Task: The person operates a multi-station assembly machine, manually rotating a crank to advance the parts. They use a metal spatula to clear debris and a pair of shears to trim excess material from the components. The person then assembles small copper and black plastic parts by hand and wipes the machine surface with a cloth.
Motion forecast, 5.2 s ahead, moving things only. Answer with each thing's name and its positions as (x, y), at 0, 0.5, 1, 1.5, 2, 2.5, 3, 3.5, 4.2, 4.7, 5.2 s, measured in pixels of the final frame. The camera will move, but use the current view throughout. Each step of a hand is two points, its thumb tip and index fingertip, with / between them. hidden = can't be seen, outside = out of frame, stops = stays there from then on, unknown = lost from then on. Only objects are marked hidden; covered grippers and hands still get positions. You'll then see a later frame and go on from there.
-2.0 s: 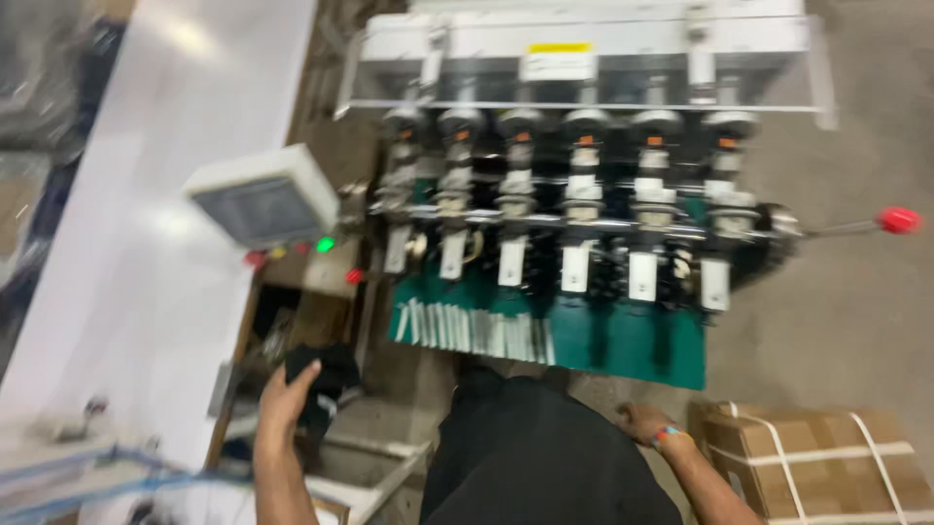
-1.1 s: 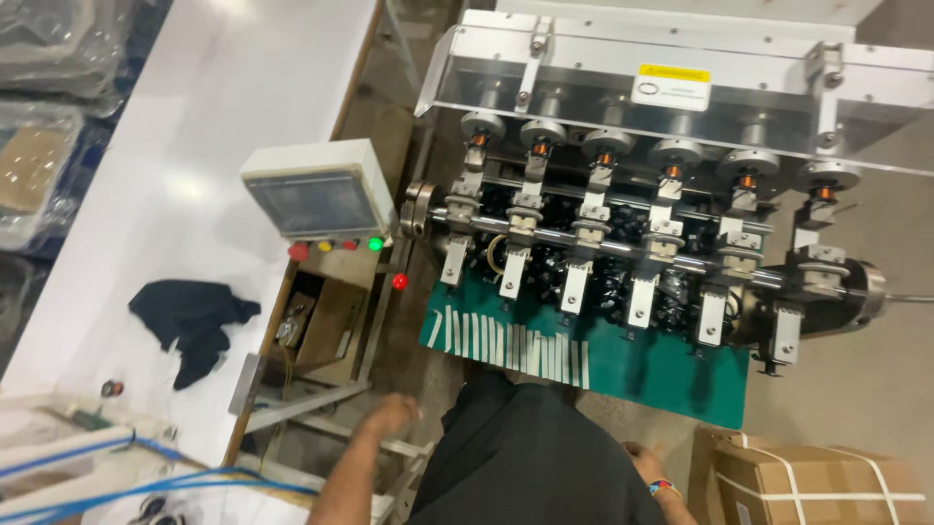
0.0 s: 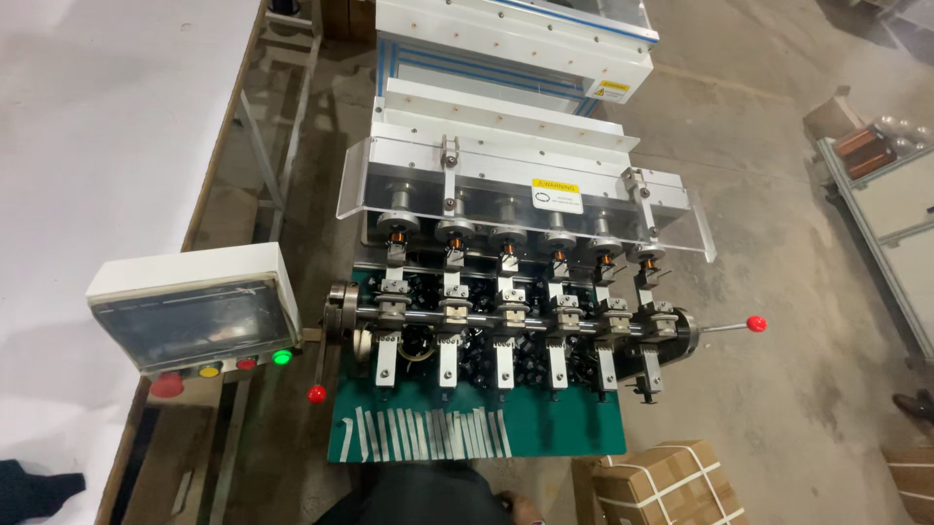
steel shaft with six coil holders: (511, 322) (511, 322) (511, 322) (511, 322) (511, 322) (511, 322) (511, 322) (511, 322) (527, 332) stops
long lever with red knob: (756, 324) (756, 324) (756, 324) (756, 324) (756, 324) (756, 324) (769, 327) (775, 326) (773, 327) (741, 332) (750, 333)
short lever with red knob: (317, 394) (317, 394) (317, 394) (317, 394) (329, 388) (342, 386) (335, 386) (333, 385) (326, 379) (322, 386) (331, 387)
left hand: (354, 480)/(357, 482) (331, 493)/(342, 497) (341, 488)/(342, 492) (392, 466)/(391, 470) (363, 359)/(366, 366) (405, 328)/(407, 346) (405, 326)/(409, 336) (394, 314)/(396, 342) (385, 324)/(387, 347) (374, 332)/(380, 352) (384, 330)/(385, 343)
right hand: (480, 493)/(480, 478) (473, 500)/(472, 483) (494, 495)/(499, 478) (570, 470)/(559, 463) (713, 374)/(707, 373) (812, 274)/(781, 280) (769, 286)/(757, 285) (756, 289)/(749, 289) (738, 290)/(733, 294) (717, 296)/(715, 299) (724, 301)/(708, 312)

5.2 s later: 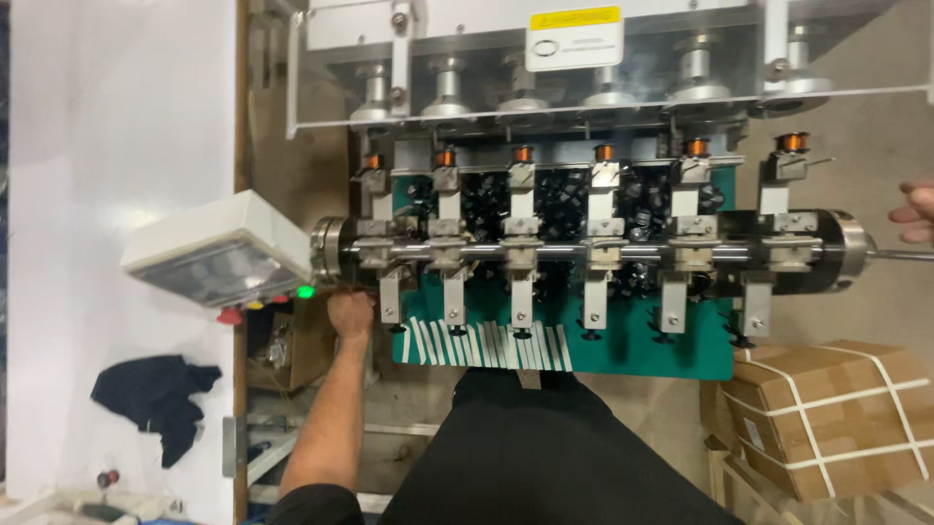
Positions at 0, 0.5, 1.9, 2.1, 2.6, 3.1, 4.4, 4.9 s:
roll of masking tape: (457, 254) (457, 254) (457, 254) (464, 263) (483, 325) (515, 345) (588, 414) (616, 418)
steel shaft with six coil holders: (566, 252) (562, 250) (551, 271) stops
short lever with red knob: (352, 312) (360, 317) (335, 349) stops
left hand: (356, 272)/(368, 282) (308, 284)/(347, 277) (434, 442)/(425, 456) (401, 438)/(395, 439) (403, 400)/(399, 401) (429, 395)/(423, 391) (643, 459)/(626, 441) (677, 399)/(669, 392)
right hand: (913, 196)/(883, 209) (821, 246)/(816, 253) (463, 310)/(454, 288) (453, 295)/(452, 275) (460, 375)/(461, 362) (493, 382)/(503, 373) (651, 479)/(639, 484) (679, 443)/(657, 459)

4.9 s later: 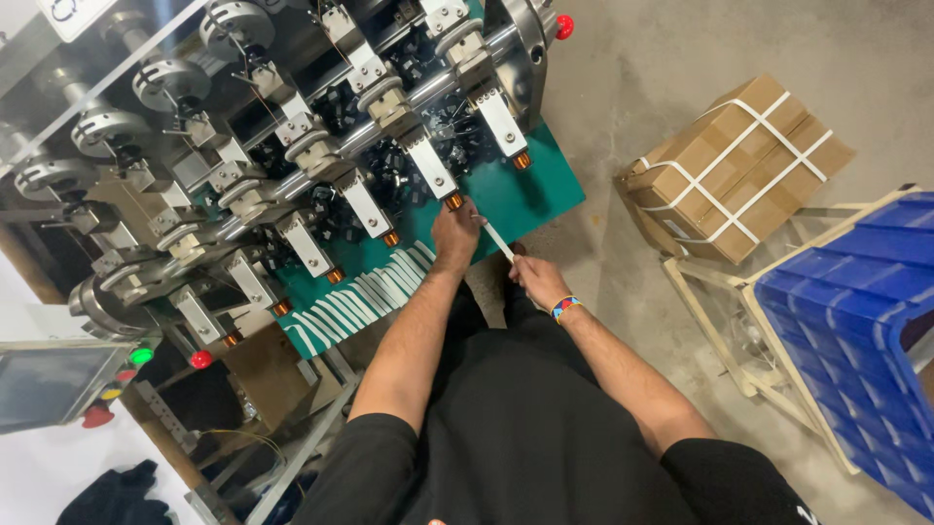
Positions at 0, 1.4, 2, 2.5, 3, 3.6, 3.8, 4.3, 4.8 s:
roll of masking tape: (518, 267) (510, 266) (505, 294) (495, 272) (498, 292) (485, 280) (486, 294) (487, 286) (478, 295)
left hand: (487, 212)/(475, 211) (483, 222)/(469, 219) (497, 280)/(480, 272) (472, 224)/(455, 207) (490, 276)/(474, 271) (459, 236)/(436, 213) (474, 286)/(455, 268) (455, 240)/(441, 238) (462, 284)/(442, 269)
right hand: (512, 249)/(509, 273) (498, 245)/(496, 262) (489, 298)/(493, 293) (481, 261)/(490, 284) (480, 293)/(485, 287) (470, 267)/(485, 287) (466, 300)/(475, 295) (478, 270)/(475, 290) (457, 301)/(465, 298)

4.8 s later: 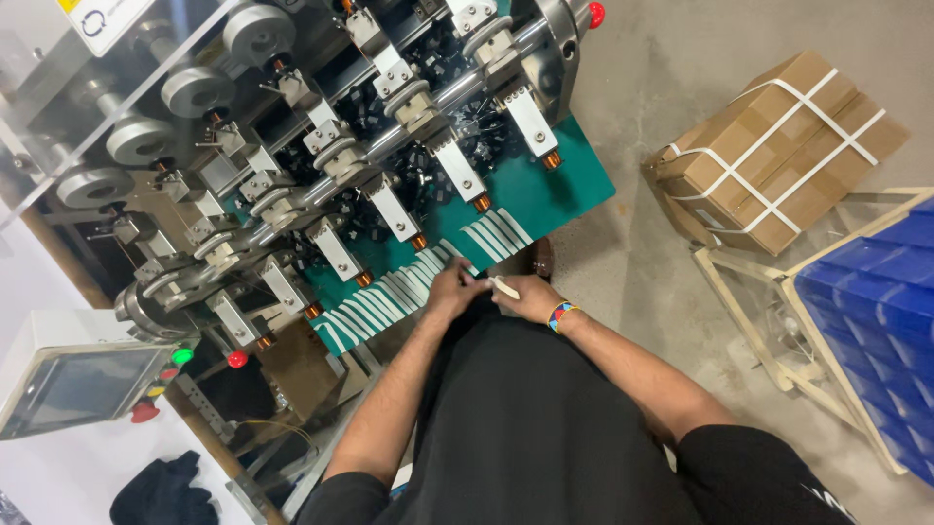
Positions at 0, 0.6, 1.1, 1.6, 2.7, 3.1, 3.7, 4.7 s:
roll of masking tape: (506, 289) (503, 278) (498, 298) (501, 290) (414, 224) (355, 220) stops
left hand: (493, 280)/(471, 264) (467, 226)/(457, 224) (496, 297)/(480, 284) (461, 243)/(449, 237) (466, 410)/(470, 414) (472, 406)/(475, 406) (405, 359)/(411, 357) (335, 230)/(359, 236)
right hand: (488, 298)/(495, 293) (490, 259)/(489, 281) (485, 314)/(490, 299) (488, 277)/(488, 297) (425, 272)/(408, 262) (476, 259)/(452, 243) (459, 107)/(451, 82) (507, 107)/(482, 40)

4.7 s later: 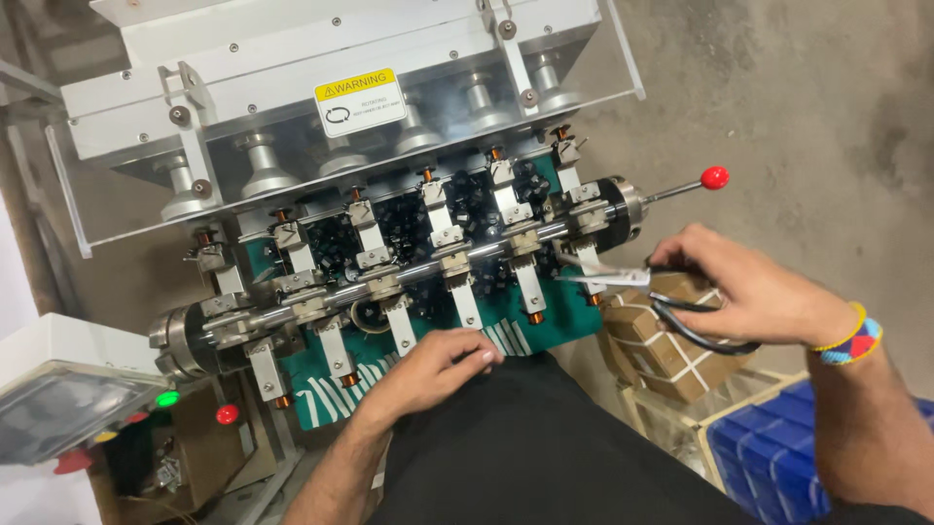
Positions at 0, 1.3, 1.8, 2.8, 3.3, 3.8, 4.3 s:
black-handled shears: (660, 292) (743, 186) (672, 179) (658, 228) (524, 201) (550, 236) (551, 242)
left hand: (487, 355)/(494, 361) (641, 145)/(634, 144) (543, 143)/(529, 150) (563, 160)/(555, 163) (454, 190)/(438, 198) (455, 194)/(449, 192) (452, 187)/(440, 190)
right hand: (674, 315)/(659, 265) (767, 205)/(737, 168) (696, 199)/(660, 155) (689, 242)/(650, 211) (546, 220)/(526, 175) (578, 250)/(555, 216) (578, 262)/(549, 225)

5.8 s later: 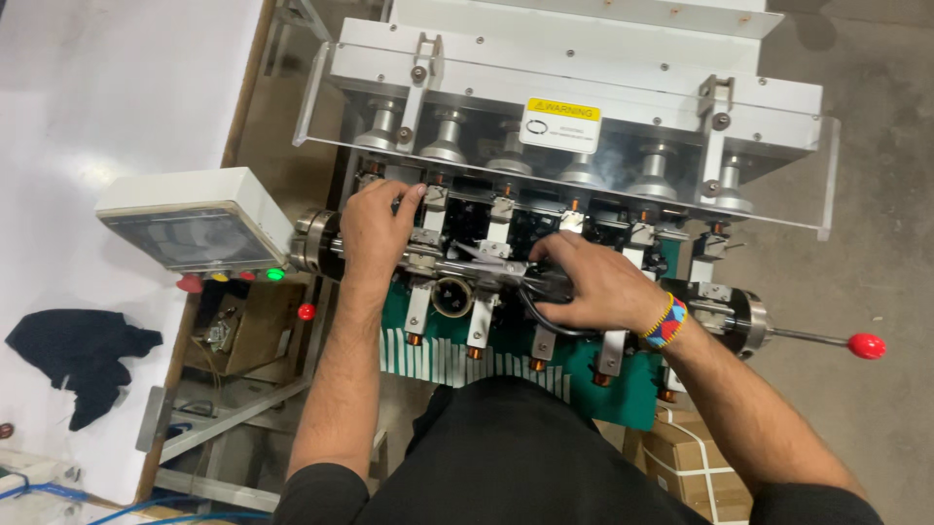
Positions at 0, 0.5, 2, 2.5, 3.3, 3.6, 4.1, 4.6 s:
black-handled shears: (522, 277) (444, 267) (455, 335) (465, 349) (385, 243) (365, 235) (471, 382) (582, 367)
left hand: (429, 191)/(418, 197) (402, 199)/(397, 200) (391, 196)/(393, 197) (426, 217)/(424, 219) (320, 186)/(310, 190) (338, 198)/(331, 198) (343, 206)/(340, 205) (376, 205)/(372, 196)
right hand: (540, 309)/(539, 257) (453, 287)/(454, 251) (468, 360)/(466, 317) (478, 375)/(480, 334) (393, 269)/(402, 226) (375, 258)/(375, 219) (477, 400)/(468, 368) (574, 379)/(588, 369)

